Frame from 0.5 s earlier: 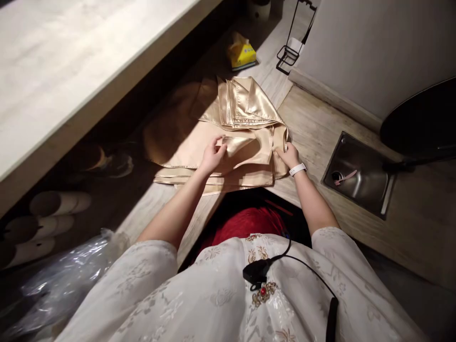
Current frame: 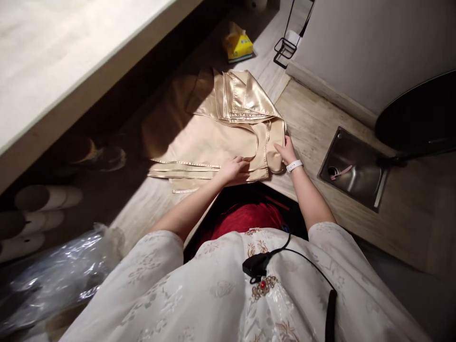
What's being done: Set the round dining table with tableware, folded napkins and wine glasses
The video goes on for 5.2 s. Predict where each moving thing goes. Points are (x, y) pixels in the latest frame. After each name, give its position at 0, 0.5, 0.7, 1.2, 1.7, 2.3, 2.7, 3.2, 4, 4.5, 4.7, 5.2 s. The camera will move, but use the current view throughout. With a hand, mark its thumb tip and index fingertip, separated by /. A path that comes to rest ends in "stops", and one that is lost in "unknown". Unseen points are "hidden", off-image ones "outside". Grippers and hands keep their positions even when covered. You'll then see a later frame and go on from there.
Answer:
right hand: (274, 144)/(280, 134) (273, 150)/(276, 138) (272, 150)/(274, 142) (275, 149)/(276, 143) unknown

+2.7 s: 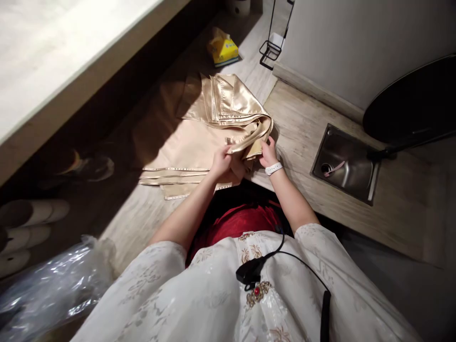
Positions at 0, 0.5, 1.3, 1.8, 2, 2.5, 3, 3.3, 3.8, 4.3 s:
left hand: (233, 150)/(238, 148) (248, 152)/(247, 149) (199, 110)/(200, 118) (241, 136)/(245, 135) (261, 153)/(260, 147) (255, 149)/(254, 150) (224, 115)/(221, 111) (255, 155)/(255, 147) (208, 88)/(205, 100) (250, 153)/(248, 152)
right hand: (260, 139)/(267, 134) (262, 135)/(261, 138) (262, 146)/(264, 141) (263, 144)/(269, 142) (259, 141)/(265, 141) (257, 141)/(264, 141) (262, 141)/(271, 140) (256, 136)/(262, 140) (266, 141)/(272, 145) (258, 133)/(261, 138)

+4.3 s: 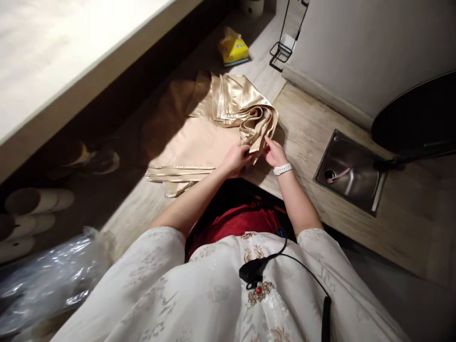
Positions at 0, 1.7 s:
stack of gold satin napkins: (212, 131) (183, 152)
left hand: (253, 155)/(251, 154) (228, 249)/(234, 237)
right hand: (263, 135)/(266, 140) (291, 230)/(297, 198)

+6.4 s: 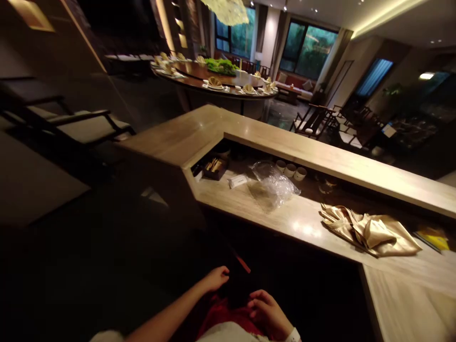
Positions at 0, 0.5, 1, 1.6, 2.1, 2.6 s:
right hand: (252, 302)/(251, 299) (210, 296)/(215, 297) (101, 237)/(120, 244) (102, 150)/(108, 166) (128, 139)/(133, 146) (79, 202)/(91, 208)

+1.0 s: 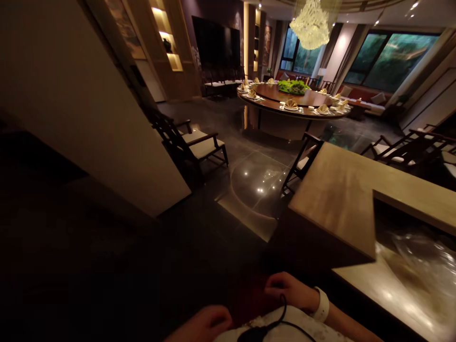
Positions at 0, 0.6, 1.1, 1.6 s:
left hand: (229, 319)/(229, 326) (220, 211)/(219, 214) (230, 188)/(230, 186) (207, 231)/(201, 230)
right hand: (261, 298)/(265, 304) (236, 183)/(233, 195) (242, 167)/(241, 172) (221, 232)/(222, 235)

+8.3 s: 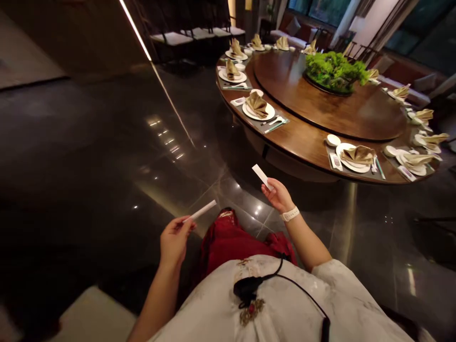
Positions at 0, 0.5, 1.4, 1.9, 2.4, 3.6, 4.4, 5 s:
slim white paper packet: (261, 177) (272, 128) stops
slim white paper packet: (202, 211) (243, 132) (243, 108) (241, 105) (241, 105) (234, 81) (230, 86) (236, 94)
left hand: (194, 217)/(189, 217) (242, 124)/(240, 128) (244, 101)/(240, 108) (242, 97)/(238, 105) (242, 98)/(239, 105) (232, 75)/(234, 75) (229, 87)/(228, 88) (233, 93)/(232, 95)
right hand: (265, 179)/(269, 179) (273, 139)/(275, 145) (271, 137)/(269, 139) (277, 135)/(278, 137) (276, 136)/(277, 138) (244, 91)/(246, 97) (239, 83)/(241, 91) (244, 94)/(245, 103)

